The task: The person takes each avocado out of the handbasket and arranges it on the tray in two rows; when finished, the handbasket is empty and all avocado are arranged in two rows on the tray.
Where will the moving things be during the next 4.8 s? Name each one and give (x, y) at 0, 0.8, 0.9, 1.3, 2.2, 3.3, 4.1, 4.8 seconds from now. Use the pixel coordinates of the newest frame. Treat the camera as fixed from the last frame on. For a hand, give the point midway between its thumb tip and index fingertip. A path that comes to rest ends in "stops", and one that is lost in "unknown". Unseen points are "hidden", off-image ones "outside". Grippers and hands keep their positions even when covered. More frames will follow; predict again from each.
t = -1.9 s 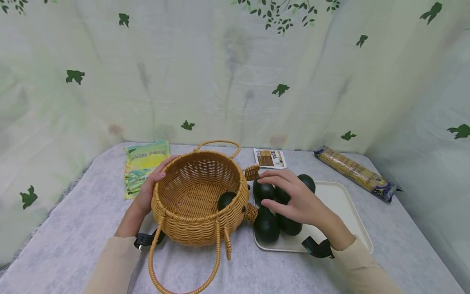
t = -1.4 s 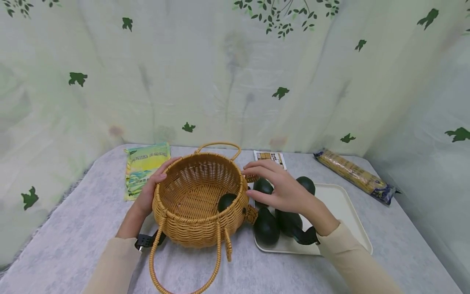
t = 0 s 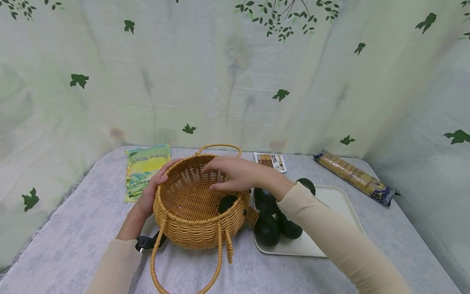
dark green avocado: (228, 204) (228, 204) (228, 204) (228, 204) hidden (213, 208) stops
right hand: (199, 181) (197, 194) (196, 196) (201, 202) (207, 209) (200, 210) stops

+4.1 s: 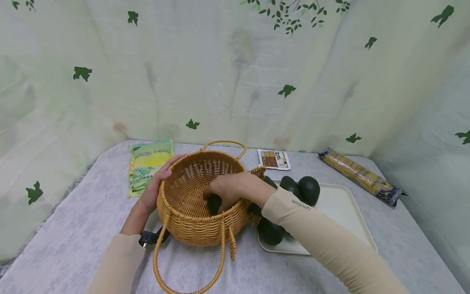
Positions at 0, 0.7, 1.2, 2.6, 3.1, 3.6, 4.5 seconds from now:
dark green avocado: (215, 204) (215, 204) (212, 203) (218, 190) (228, 184) (236, 184) (261, 189)
right hand: (205, 207) (206, 208) (200, 205) (204, 188) (215, 180) (224, 181) (250, 184)

